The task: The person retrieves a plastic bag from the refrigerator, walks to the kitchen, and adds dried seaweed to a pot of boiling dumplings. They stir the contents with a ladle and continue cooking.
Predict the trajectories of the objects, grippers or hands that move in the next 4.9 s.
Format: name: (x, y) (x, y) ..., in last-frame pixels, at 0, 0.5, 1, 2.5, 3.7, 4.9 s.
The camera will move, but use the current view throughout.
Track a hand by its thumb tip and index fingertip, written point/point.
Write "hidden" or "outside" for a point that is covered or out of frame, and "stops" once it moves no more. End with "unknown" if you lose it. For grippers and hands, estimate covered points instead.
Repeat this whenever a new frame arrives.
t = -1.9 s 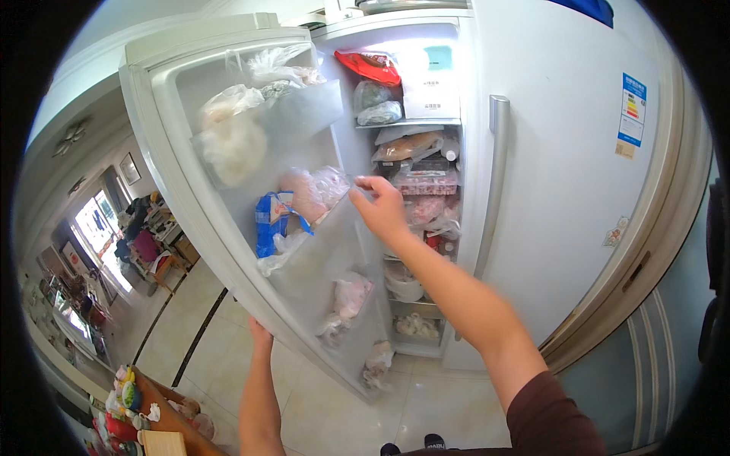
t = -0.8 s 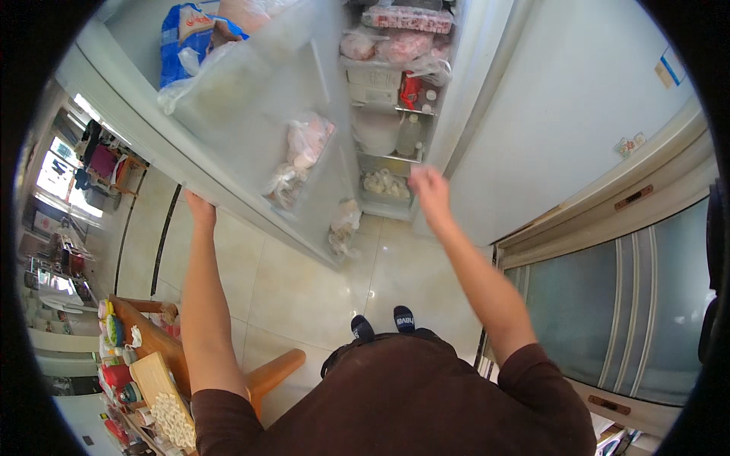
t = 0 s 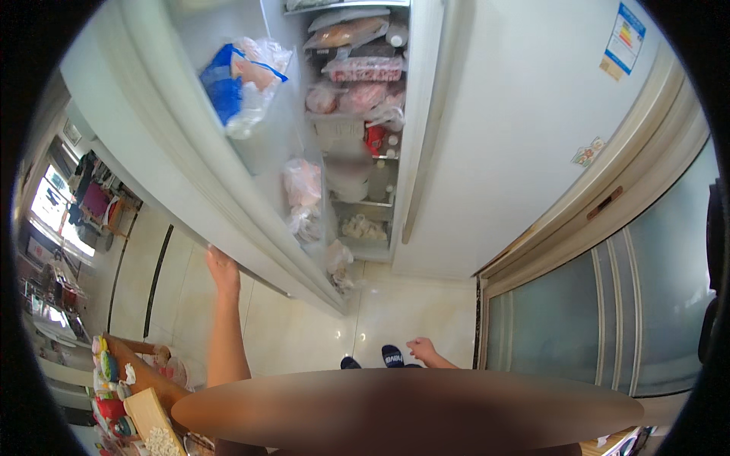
white freezer door: (228, 165) (326, 127) (343, 150) hidden (274, 104) hidden
left hand: (215, 242)/(226, 242) (358, 221)/(352, 218) (319, 358)/(313, 353) (310, 407)/(319, 404) (292, 414)/(303, 415) (369, 393)/(375, 385)
right hand: (406, 343)/(409, 346) (360, 273)/(365, 255) (390, 207)/(396, 202) (214, 343)/(218, 342) (219, 325)/(228, 322) (260, 347)/(261, 346)

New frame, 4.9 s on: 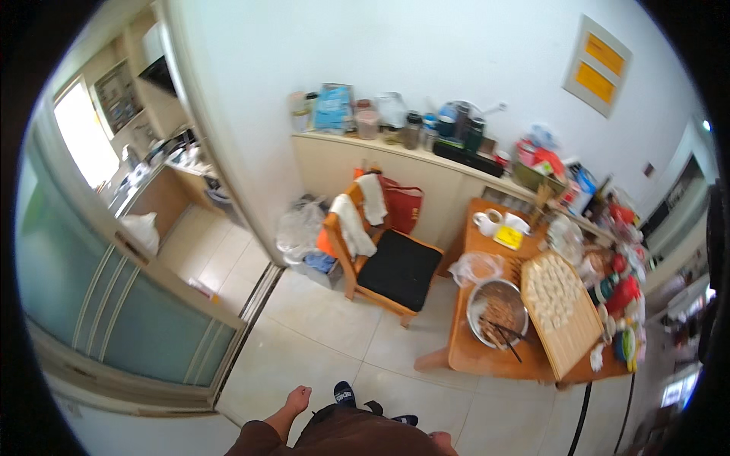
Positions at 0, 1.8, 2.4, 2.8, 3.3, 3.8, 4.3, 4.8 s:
left hand: (311, 388)/(307, 391) (280, 325)/(284, 326) (275, 417)/(276, 419) (245, 347)/(248, 353) (222, 237)/(224, 244) (196, 247)/(197, 255) (168, 227)/(171, 234) (151, 216)/(153, 220)
right hand: (429, 435)/(430, 434) (412, 418)/(409, 422) (391, 335)/(392, 337) (312, 294)/(314, 297) (299, 258)/(303, 258) (249, 210)/(252, 215) (222, 205)/(226, 208) (181, 191)/(183, 192)

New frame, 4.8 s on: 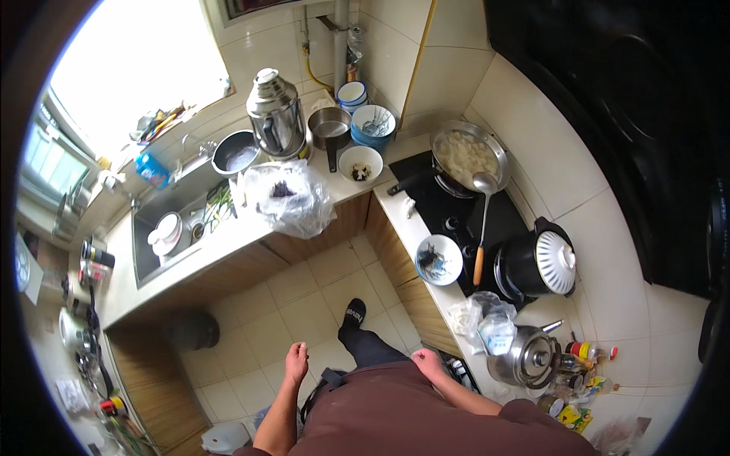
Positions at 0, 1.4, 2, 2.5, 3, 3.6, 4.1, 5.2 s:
clump of dark dried seaweed: (359, 173) (352, 171) (355, 165) (358, 157) (360, 163) (361, 160) (357, 170) (358, 173)
left hand: (304, 344)/(305, 345) (346, 171)/(356, 161) (346, 166)/(358, 155) (350, 156)/(358, 151) (351, 168)/(357, 158) (350, 167)/(355, 154) (345, 175)/(353, 162) (353, 172)/(365, 172)
right hand: (413, 356)/(415, 356) (376, 333)/(373, 336) (377, 336)/(374, 339) (376, 328)/(374, 331) (372, 328)/(370, 330) (347, 248)/(350, 248) (347, 173)/(354, 170) (358, 237)/(356, 240)

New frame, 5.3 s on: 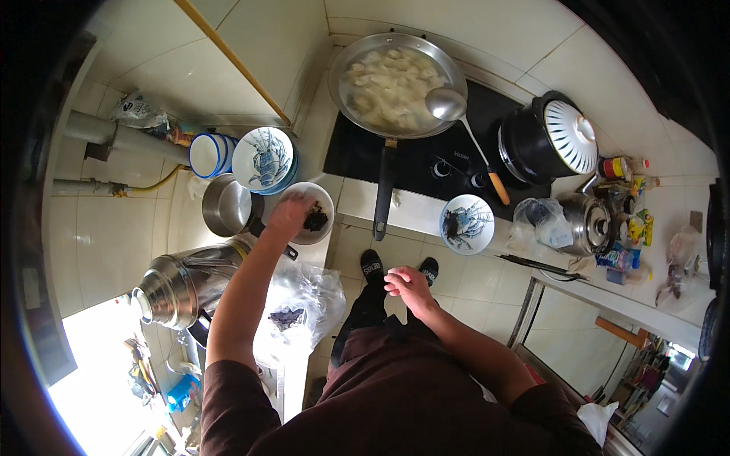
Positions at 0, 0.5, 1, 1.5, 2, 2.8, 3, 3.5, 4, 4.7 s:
clump of dark dried seaweed: (315, 220) (315, 220) (315, 220) (315, 220) (315, 220) (316, 219) (317, 217) (306, 220) (314, 231) (316, 241)
pinch of pale dried shrimp: hidden (293, 210) (282, 211) (454, 225) (470, 228) stops
left hand: (303, 213)/(312, 198) (294, 211)/(293, 204) (281, 205)/(283, 204) (451, 230)/(452, 224) (465, 229)/(472, 216) (312, 229)/(308, 214) (317, 226)/(314, 206) (312, 236)/(297, 218) (316, 249)/(288, 228) (318, 265)/(275, 246)
right hand: (390, 274)/(388, 275) (404, 280)/(402, 281) (407, 283)/(405, 284) (431, 287)/(428, 289) (457, 297)/(454, 298) (441, 298)/(438, 297) (437, 298)/(434, 297) (375, 280)/(372, 273) (316, 209)/(304, 219) (329, 215)/(287, 220)

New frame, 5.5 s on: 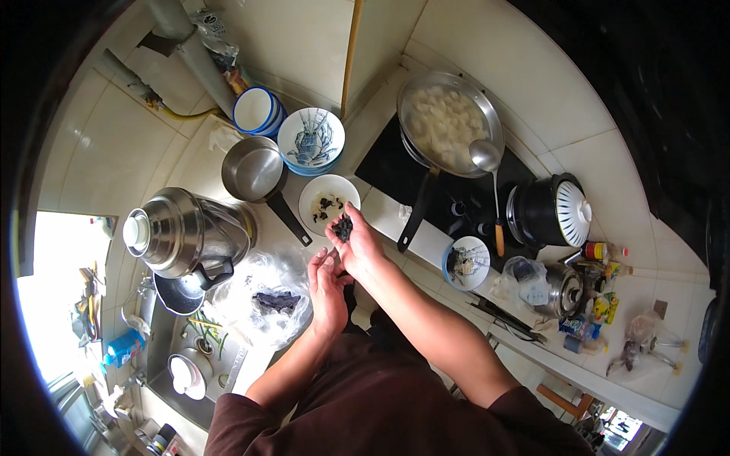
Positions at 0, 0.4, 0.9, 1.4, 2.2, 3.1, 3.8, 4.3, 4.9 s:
blue-and-white patterned bowl: (467, 263) (467, 263) (467, 263) (467, 263) (467, 263) (465, 263) (419, 248) (419, 162) (443, 109)
metal ladle with wooden handle: (496, 196) (496, 196) (496, 196) (496, 196) (496, 196) (496, 196) (496, 196) (484, 196) (479, 159)
clump of dark dried seaweed: (342, 228) (340, 207) stops
clump of dark dried seaweed: (453, 261) (453, 261) (453, 261) (453, 261) (453, 261) (449, 261) (387, 250) (380, 163) (407, 101)
pinch of pale dried shrimp: (467, 268) (467, 268) (467, 268) (467, 268) (467, 268) (461, 266) (410, 256) (409, 182) (421, 127)
left hand: (326, 261)/(326, 250) (323, 264)/(328, 253) (326, 253)/(339, 235) (388, 287)/(392, 274) (458, 314)/(452, 321) (424, 290)/(413, 275) (385, 281)/(378, 257) (380, 155)/(369, 139) (428, 77)/(419, 73)
right hand: (350, 205)/(341, 214) (357, 206)/(354, 213) (319, 264)/(329, 222) (413, 308)/(417, 286) (481, 318)/(478, 325) (460, 279)/(456, 272) (427, 269)/(416, 257) (484, 233)/(497, 222) (500, 215)/(504, 209)

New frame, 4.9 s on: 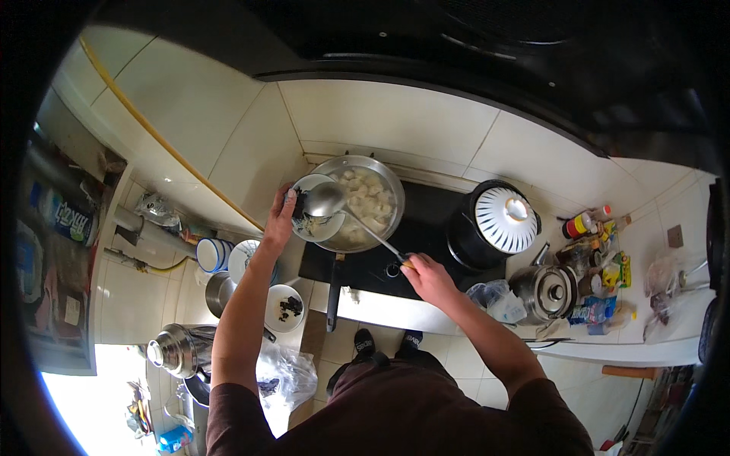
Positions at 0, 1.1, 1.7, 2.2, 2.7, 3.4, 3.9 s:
blue-and-white patterned bowl: (315, 209) (328, 191) (325, 191) (325, 195) (310, 199) (407, 324) (419, 321)
metal ladle with wooden handle: (367, 230) (365, 222) (372, 227) (378, 234) (407, 242) (451, 271) (459, 291)
clump of dark dried seaweed: (300, 209) (331, 204) (341, 212) (348, 219) stops
pinch of pale dried shrimp: (315, 226) hidden hidden (351, 231) stops
left hand: (290, 192)/(293, 185) (301, 175)/(304, 165) (303, 175)/(301, 163) (306, 181)/(301, 166) (282, 187)/(284, 183) (381, 321)/(383, 313) (392, 322)/(388, 316)
right hand: (406, 270)/(411, 261) (394, 258)/(402, 257) (413, 261)/(417, 258) (413, 268)/(420, 267) (436, 280)/(443, 280) (464, 308)/(466, 315) (472, 328)/(477, 335)

